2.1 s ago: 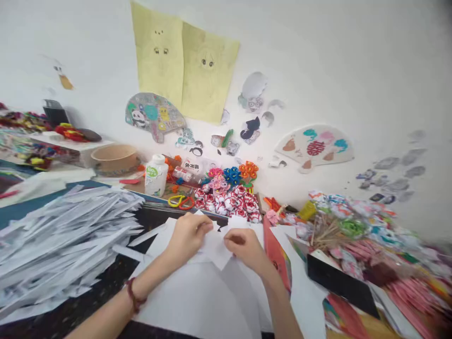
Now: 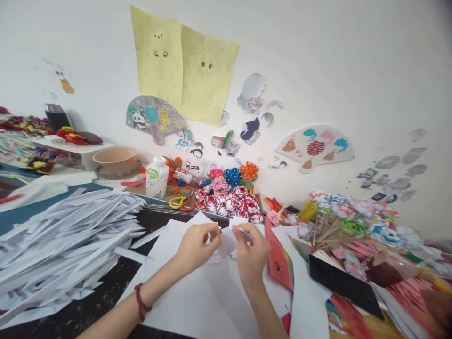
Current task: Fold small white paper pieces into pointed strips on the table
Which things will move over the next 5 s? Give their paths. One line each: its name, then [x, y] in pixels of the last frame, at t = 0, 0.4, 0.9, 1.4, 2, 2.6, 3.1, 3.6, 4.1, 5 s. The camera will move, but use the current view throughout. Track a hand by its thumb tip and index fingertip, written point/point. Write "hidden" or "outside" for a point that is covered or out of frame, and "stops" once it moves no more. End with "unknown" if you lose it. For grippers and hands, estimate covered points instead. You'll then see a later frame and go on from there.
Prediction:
small white paper piece: [226, 241] [233, 234] [221, 250] [216, 246] [220, 226] [221, 236] [220, 248] [215, 267] [215, 274] [222, 242]
left hand: [218, 237]/[218, 245] [216, 222]/[219, 222] [213, 229]/[213, 237] [206, 225]/[209, 232] [208, 216]/[209, 218] [215, 222]/[214, 233] [223, 231]/[226, 226] [222, 235]/[222, 239] [222, 236]/[223, 242] [216, 223]/[214, 228]
right hand: [237, 228]/[235, 232] [250, 220]/[248, 227] [224, 238]/[222, 241] [235, 243]/[232, 249] [235, 225]/[232, 237] [231, 233]/[238, 245] [231, 233]/[227, 234] [227, 237]/[223, 242] [225, 238]/[222, 244] [233, 229]/[231, 235]

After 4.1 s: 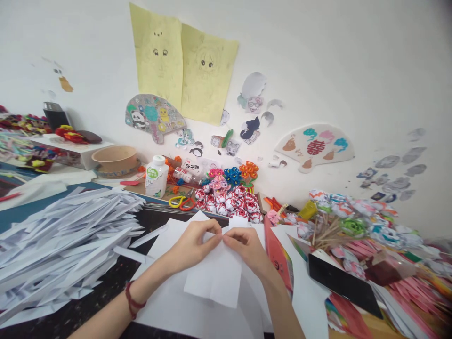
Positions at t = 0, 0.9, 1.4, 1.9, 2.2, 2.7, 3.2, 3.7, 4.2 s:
small white paper piece: [215, 273] [222, 241] [222, 229] [236, 228] [236, 227] [234, 218] [227, 220] [238, 229] [238, 233]
torn white paper half: hidden hidden hidden hidden [211, 220] [211, 217] [215, 219] [238, 228] [237, 233]
left hand: [222, 235]/[222, 241] [216, 222]/[214, 227] [216, 219]/[216, 219] unknown
right hand: [224, 237]/[221, 243] [233, 228]/[230, 234] [233, 226]/[228, 227] [239, 224]/[234, 223] [240, 222]/[234, 217] [231, 233]/[232, 218] [231, 226]/[220, 227] [244, 228]/[243, 240] [253, 229]/[251, 232]

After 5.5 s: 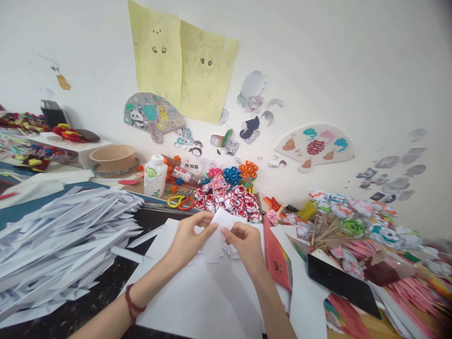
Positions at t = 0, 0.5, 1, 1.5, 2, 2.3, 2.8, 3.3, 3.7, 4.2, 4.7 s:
small white paper piece: [220, 232] [217, 232] [217, 231] [218, 231] [211, 249] [213, 247] [217, 239] [226, 227] [228, 224] [221, 241] [220, 246]
left hand: [217, 223]/[219, 219] [217, 224]/[215, 221] [217, 226]/[214, 223] [218, 227]/[215, 224] [213, 219]/[212, 228] [214, 221]/[210, 233] [217, 224]/[210, 238] [216, 224]/[213, 237] [215, 225]/[216, 232] [218, 234]/[218, 241] [215, 234]/[216, 241]
right hand: [224, 228]/[227, 238] [227, 227]/[225, 238] [227, 228]/[225, 240] [227, 229]/[225, 240] [223, 234]/[222, 247] [225, 233]/[225, 246] [232, 228]/[231, 242] [240, 222]/[237, 232] [241, 222]/[240, 232] [226, 231]/[224, 236] [227, 232]/[222, 238]

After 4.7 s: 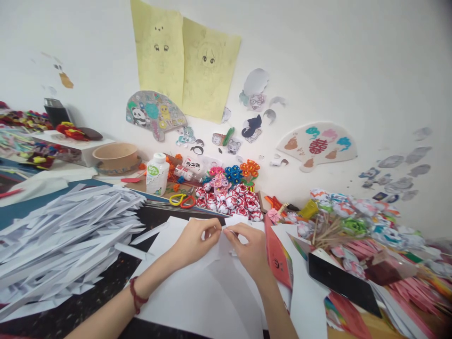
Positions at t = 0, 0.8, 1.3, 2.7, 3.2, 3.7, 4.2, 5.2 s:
small white paper piece: [222, 244] [233, 230] [224, 250] [219, 224] [222, 236] [227, 238] [225, 231] [222, 247]
left hand: [217, 232]/[218, 239] [205, 214]/[206, 219] [219, 231]/[219, 238] [218, 221]/[224, 221] [219, 228]/[217, 235] [216, 232]/[216, 239] [219, 222]/[221, 222] [216, 230]/[216, 238]
right hand: [229, 230]/[224, 235] [250, 223]/[249, 229] [229, 236]/[224, 242] [222, 226]/[222, 211] [227, 226]/[223, 231] [240, 229]/[233, 232] [243, 223]/[239, 226] [233, 241]/[229, 246]

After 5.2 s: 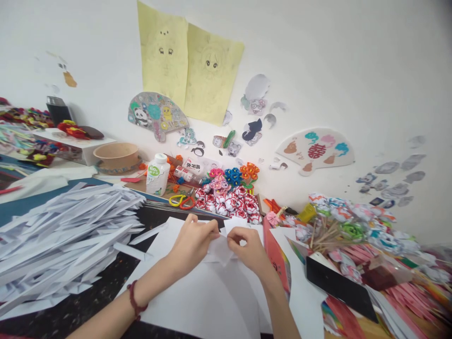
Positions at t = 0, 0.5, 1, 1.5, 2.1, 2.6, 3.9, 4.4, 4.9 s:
small white paper piece: [221, 249] [218, 221] [225, 224] [223, 223] [223, 232] [220, 243] [213, 267] [219, 270] [225, 265]
left hand: [216, 231]/[216, 239] [207, 211]/[205, 216] [224, 234]/[225, 213] [223, 233]/[225, 221] [216, 224]/[219, 226] [216, 220]/[212, 225] [220, 237]/[221, 240] [223, 234]/[223, 239] [224, 231]/[222, 237]
right hand: [233, 243]/[229, 248] [238, 226]/[232, 226] [233, 225]/[233, 238] [232, 224]/[230, 229] [231, 228]/[232, 228] [233, 230]/[227, 228] [225, 239]/[221, 243] [226, 236]/[223, 242] [227, 233]/[224, 239]

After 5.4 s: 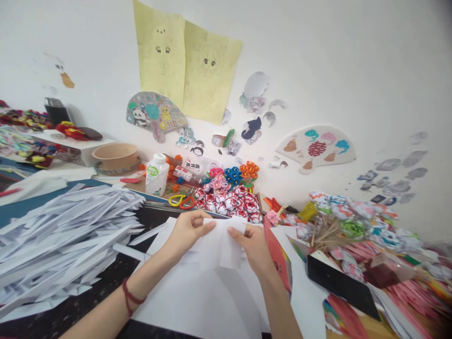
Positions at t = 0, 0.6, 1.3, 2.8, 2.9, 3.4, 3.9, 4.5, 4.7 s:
small white paper piece: [221, 244] [220, 246] [234, 239] [229, 225] [228, 225] [225, 234] [222, 232] [236, 235] [236, 235]
torn white paper half: hidden hidden [212, 236] [217, 226] [219, 227] [219, 235] [220, 232] [236, 235] [236, 235]
left hand: [218, 222]/[214, 226] [217, 221]/[211, 225] [214, 218]/[212, 219] [217, 221]/[213, 228] [217, 224]/[211, 233] [213, 227]/[204, 237] [219, 224]/[206, 238] [208, 250]/[205, 239] [208, 257]/[205, 241]
right hand: [232, 229]/[227, 232] [232, 226]/[225, 232] [236, 223]/[231, 227] [234, 225]/[233, 243] [231, 226]/[231, 247] [232, 230]/[228, 255] [230, 229]/[227, 241] [253, 225]/[251, 227] [248, 225]/[246, 225]

